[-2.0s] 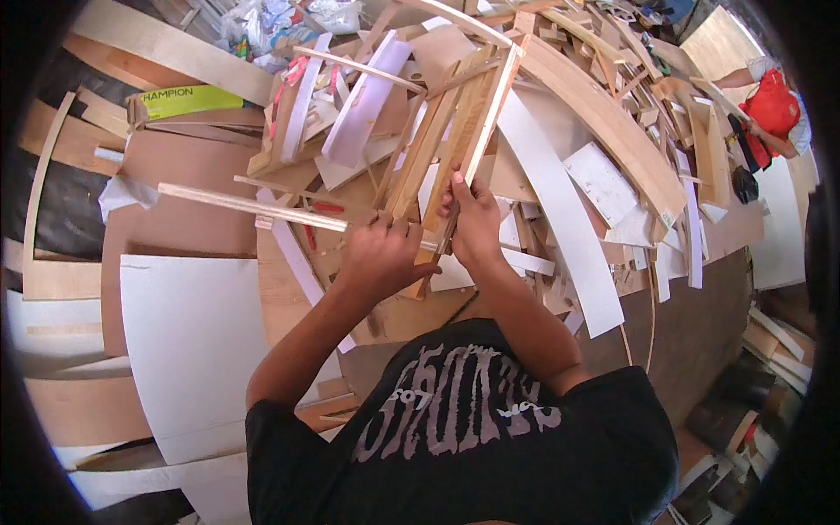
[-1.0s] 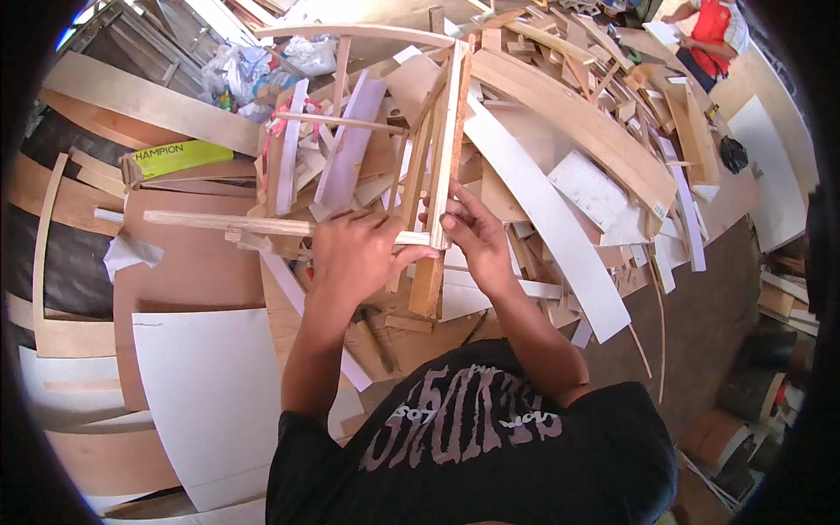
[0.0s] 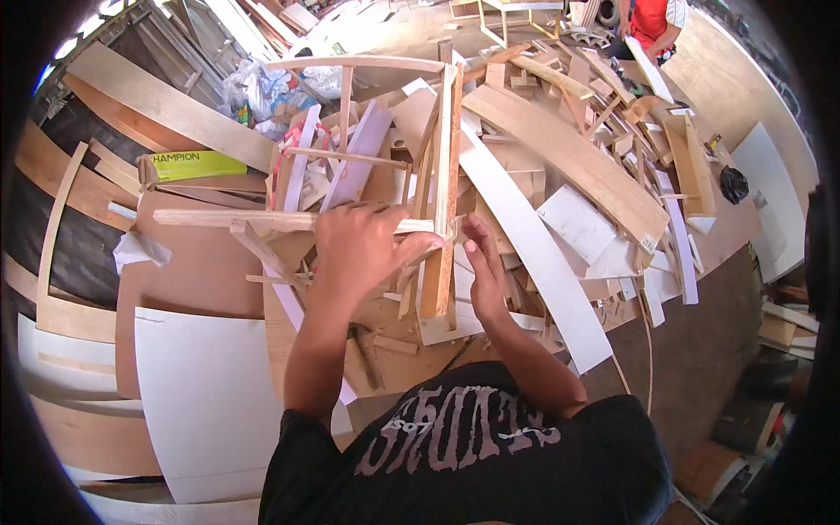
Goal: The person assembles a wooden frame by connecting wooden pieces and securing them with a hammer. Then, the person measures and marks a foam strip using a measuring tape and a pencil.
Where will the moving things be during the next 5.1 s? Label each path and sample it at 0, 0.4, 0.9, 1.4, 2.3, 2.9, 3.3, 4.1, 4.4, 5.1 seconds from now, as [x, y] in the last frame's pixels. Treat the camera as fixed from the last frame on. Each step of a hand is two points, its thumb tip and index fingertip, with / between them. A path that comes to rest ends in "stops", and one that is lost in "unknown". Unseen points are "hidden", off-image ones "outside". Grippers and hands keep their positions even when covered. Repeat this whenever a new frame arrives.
wooden frame: [367, 177] [365, 178] [321, 178] [246, 197] [214, 244] [223, 267] [210, 281] [226, 281] [212, 304] [215, 290]
reddish speckled wooden plank: [450, 184] [449, 183] [392, 176] [314, 201] [247, 248] [247, 269] [233, 286] [249, 284] [230, 301] [234, 276]
rough tan wooden plank: [433, 276] [429, 283] [409, 163] [355, 189] [291, 240] [280, 251] [264, 269] [284, 264] [262, 285] [281, 257]
pale yellow wooden plank: hidden hidden [419, 142] [373, 110] [317, 199] [307, 217] [289, 234] [319, 229] [295, 253] [334, 224]
smooth orange-brown wooden plank: hidden hidden hidden [432, 150] [369, 206] [350, 196] [328, 212] [361, 199] [336, 232] [399, 202]
left hand: [440, 242]/[397, 225] [432, 246]/[396, 228] [346, 266]/[303, 244] [258, 274]/[253, 265] [227, 290]/[249, 295] [249, 321]/[271, 314] [232, 323]/[231, 306] [252, 360]/[237, 349] [244, 373]/[242, 349] [260, 342]/[261, 330]
right hand: [467, 243]/[472, 218] [434, 237]/[414, 236] [402, 225]/[418, 201] [393, 197]/[409, 165] [306, 325]/[309, 268] [354, 318]/[313, 284] [365, 330]/[320, 298] [356, 358]/[335, 329] [409, 305]/[432, 260] [424, 288]/[447, 261]

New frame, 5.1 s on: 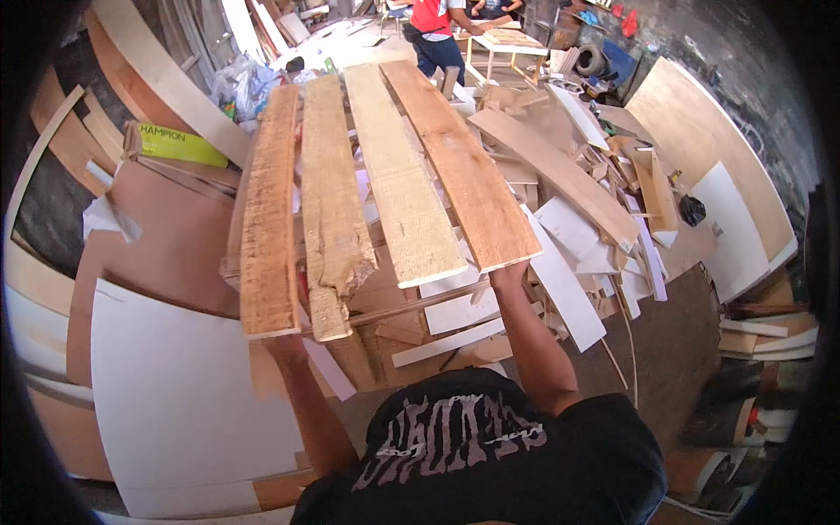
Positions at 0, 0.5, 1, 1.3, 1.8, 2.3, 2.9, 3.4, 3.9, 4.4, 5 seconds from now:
wooden frame: [241, 230] [351, 220] [374, 206] [362, 188] [351, 190] [366, 184] [359, 199] [360, 233] [307, 253] [314, 242] [323, 259]
reddish speckled wooden plank: [269, 217] [359, 89] [423, 90] [398, 75] [404, 87] [426, 89] [416, 100] [418, 104] [315, 115] [316, 108] [311, 122]
rough tan wooden plank: [331, 203] [397, 130] [448, 139] [420, 120] [421, 109] [441, 106] [432, 124] [428, 129] [383, 125] [341, 123] [354, 153]
pale yellow wooden plank: [398, 177] [444, 170] [476, 181] [447, 161] [442, 129] [468, 131] [448, 141] [457, 156] [410, 146] [364, 140] [387, 177]
smooth orange-brown wooden plank: [466, 164] [498, 208] [506, 223] [473, 182] [473, 152] [504, 153] [482, 162] [501, 179] [410, 199] [397, 169] [421, 215]
left hand: [268, 311]/[268, 299] [259, 177]/[247, 166] [359, 92]/[334, 79] [399, 184]/[386, 149] [366, 261]/[361, 233] [386, 253]/[385, 233] [363, 242]/[350, 221] [411, 307]/[404, 307] [313, 316]/[304, 306] [288, 278]/[278, 266] [295, 352]/[295, 334]
right hand: [490, 233]/[500, 218] [500, 237]/[487, 249] [494, 271]/[478, 274] [462, 234]/[447, 233] [439, 209]/[426, 198] [470, 211]/[456, 199] [458, 230]/[488, 203] [470, 254]/[487, 237] [416, 238]/[427, 209] [409, 226]/[423, 192] [428, 299]/[455, 262]

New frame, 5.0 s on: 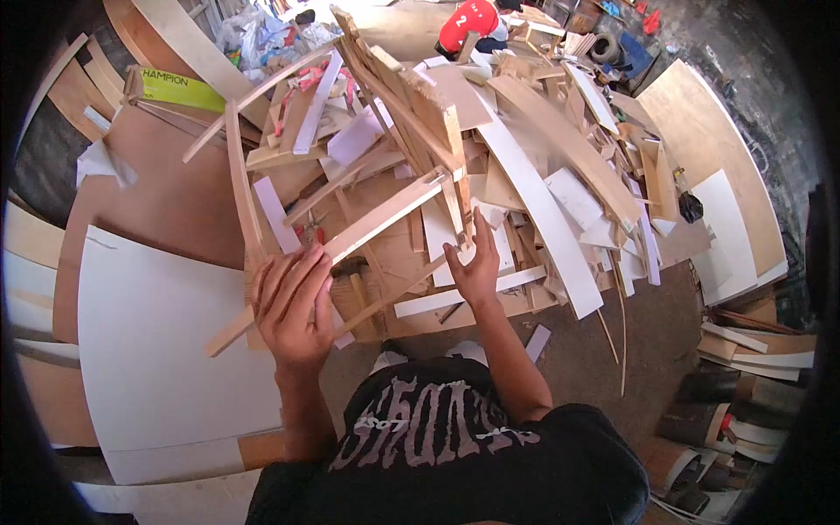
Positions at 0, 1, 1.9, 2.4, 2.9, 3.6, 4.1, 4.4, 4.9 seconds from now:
wooden frame: [341, 197] [333, 209] [333, 209] [333, 209] [333, 209] [333, 209] [326, 193] [321, 196] [326, 189]
claw hammer with wooden handle: [357, 282] [357, 282] [357, 282] [355, 291] [373, 330] [451, 357] [456, 301] [329, 332] [402, 285]
reddish speckled wooden plank: [354, 52] [359, 86] [359, 86] [359, 86] [359, 86] [359, 86] [355, 75] [342, 76] [340, 76]
rough tan wooden plank: [387, 92] hidden [395, 111] [395, 111] [395, 111] [395, 111] [392, 103] [386, 108] [383, 109]
pale yellow wooden plank: [420, 118] hidden [422, 135] [422, 135] [422, 135] [422, 135] [419, 134] [417, 142] [414, 145]
smooth orange-brown wooden plank: [453, 157] [460, 188] [460, 188] [460, 188] [460, 188] [460, 188] [447, 163] [446, 179] [445, 172]
left hand: [321, 282]/[325, 262] [452, 357]/[447, 348] [364, 355]/[360, 345] [341, 333]/[341, 317] [338, 331]/[339, 316] [345, 362]/[349, 350] [339, 280]/[321, 262] [332, 309]/[327, 271] [343, 301]/[327, 293]
right hand: [448, 244]/[480, 208] [491, 336]/[493, 324] [396, 340]/[400, 328] [365, 326]/[372, 317] [371, 353]/[381, 353] [437, 377]/[448, 377] [446, 332]/[467, 302] [344, 352]/[383, 320] [408, 322]/[457, 314]

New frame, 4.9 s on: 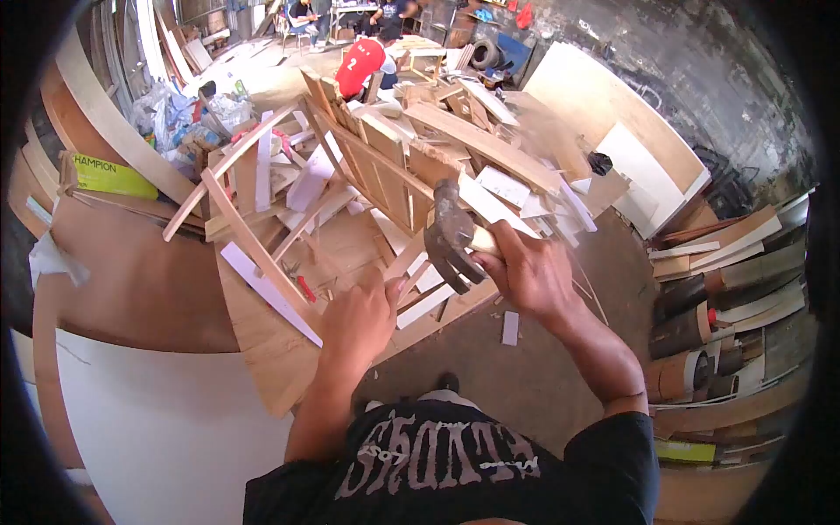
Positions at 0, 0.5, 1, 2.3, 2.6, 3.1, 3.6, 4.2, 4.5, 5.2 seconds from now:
wooden frame: [322, 223] [311, 223] [312, 237] [313, 229] [306, 228] [314, 229] [324, 227] [322, 227] [311, 233] [288, 232]
claw hammer with wooden handle: [459, 238] [355, 270] [384, 218] [348, 155] [309, 157] [312, 111] [326, 96] [327, 97] [282, 160] [331, 143]
reddish speckled wooden plank: [328, 118] [326, 114] [328, 121] [317, 100] [313, 97] [333, 146] [346, 144] [345, 144] [313, 103] [299, 97]
rough tan wooden plank: [357, 144] [358, 152] [362, 147] [365, 174] [345, 111] [370, 172] [378, 158] [376, 159] [365, 184] [344, 166]
pale yellow wooden plank: [390, 168] [392, 171] [401, 154] [393, 188] [389, 205] [396, 190] [406, 182] [404, 183] [391, 201] [375, 181]
smooth orange-brown wooden plank: [430, 177] [434, 192] [491, 151] [389, 194] stops
left hand: [401, 284]/[378, 289] [400, 286]/[381, 284] [413, 296]/[388, 307] [418, 283]/[392, 298] [416, 283]/[393, 294] [424, 294]/[403, 299] [419, 277]/[399, 284] [425, 279]/[405, 290] [416, 274]/[396, 283] [291, 289]/[289, 252]
right hand: [476, 256]/[501, 241] [392, 273]/[410, 243] [411, 233]/[442, 211] [371, 162]/[399, 153] [323, 160]/[351, 141] [316, 119]/[340, 114] [326, 105]/[349, 107] [339, 107]/[356, 104] [291, 163]/[327, 141] [346, 153]/[371, 140]

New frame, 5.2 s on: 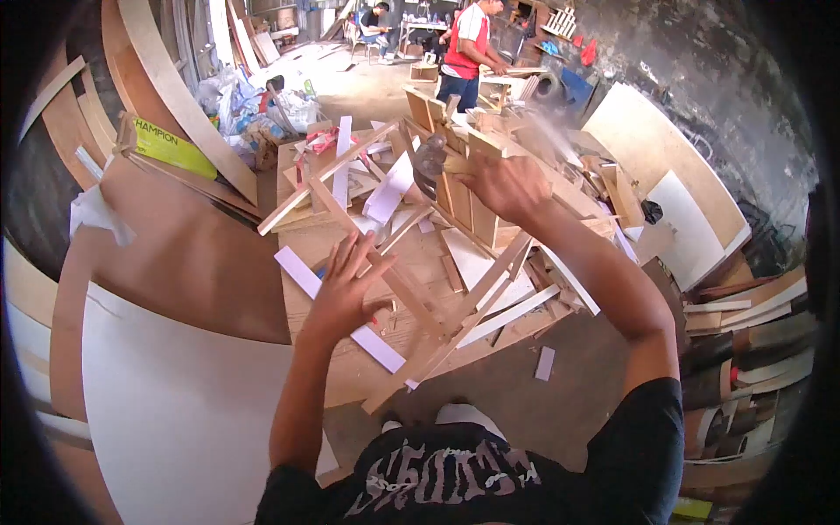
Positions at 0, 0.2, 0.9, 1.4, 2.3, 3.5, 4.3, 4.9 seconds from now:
wooden frame: [394, 243] [410, 239] [375, 232] [378, 235] [404, 241] [432, 255] [450, 246] [430, 235]
claw hammer with wooden handle: [440, 165] [457, 170] [352, 199] [418, 152] [557, 159] [544, 172] [539, 225] [521, 216]
reddish speckled wooden plank: [421, 115] [432, 111] [415, 140] [420, 148] [428, 154] [421, 153] [422, 176] [411, 179]
rough tan wooden plank: [455, 190] [465, 193] [454, 164] [447, 207] [514, 190] [516, 186] [485, 165] [505, 213]
pale yellow wooden plank: [483, 210] [493, 197] [507, 185] [515, 184] [475, 240] stops
left hand: [387, 297]/[394, 261] [402, 285]/[416, 255] [401, 307]/[385, 269] [398, 327]/[385, 293] [394, 328]/[383, 291] [415, 307]/[392, 311] [365, 288]/[380, 252] [343, 288]/[371, 295]
right hand: [461, 179]/[482, 171] [478, 183]/[498, 176] [371, 206]/[396, 190] [428, 160]/[459, 163] [549, 185]/[569, 194] [550, 187]/[565, 193] [545, 229]/[545, 239] [529, 222]/[533, 233]

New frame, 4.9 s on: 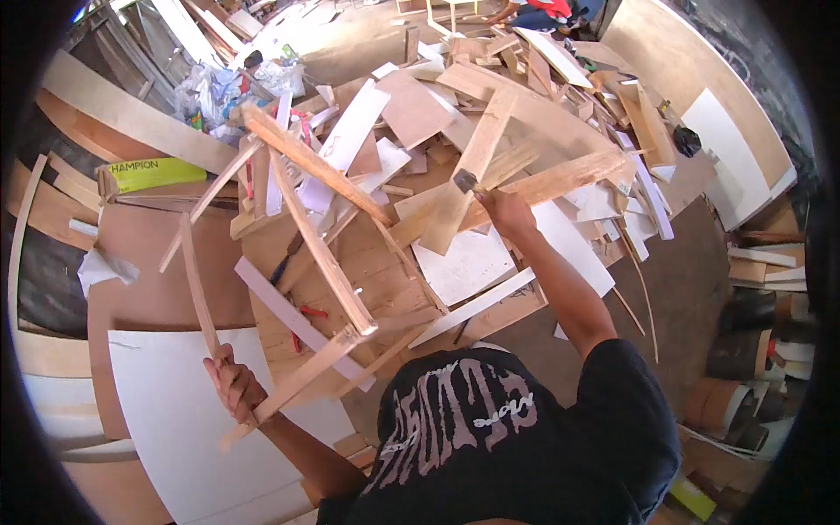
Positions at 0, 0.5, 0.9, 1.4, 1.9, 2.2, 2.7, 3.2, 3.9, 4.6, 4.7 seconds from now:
wooden frame: [295, 269] [278, 260] [280, 279] [269, 289] [271, 282] [279, 294] [281, 295] [264, 285] [250, 280] stops
claw hammer with wooden handle: [471, 185] [436, 183] [253, 162] [468, 115] [433, 254] [436, 278] [445, 288] [454, 291] [465, 298] [421, 350] [404, 359]
reddish speckled wooden plank: [322, 167] [337, 149] [395, 100] [424, 154] stops
left hand: [205, 355]/[216, 367] [208, 347]/[215, 357] [228, 348]/[236, 358] [219, 352]/[225, 364] [203, 356]/[208, 354] [238, 361]/[235, 343] [409, 381]/[393, 343] [306, 343]/[329, 350] [116, 385]/[143, 406] [149, 319]/[161, 334] [151, 319]/[162, 334]
right hand: [479, 194]/[494, 204] [438, 195]/[453, 207] [283, 167]/[325, 141] [478, 141]/[488, 139] [425, 273]/[438, 288] [421, 303]/[441, 307] [428, 315]/[446, 317] [443, 317]/[456, 322] [454, 322]/[463, 328] [403, 369]/[405, 375] [383, 382]/[389, 384]

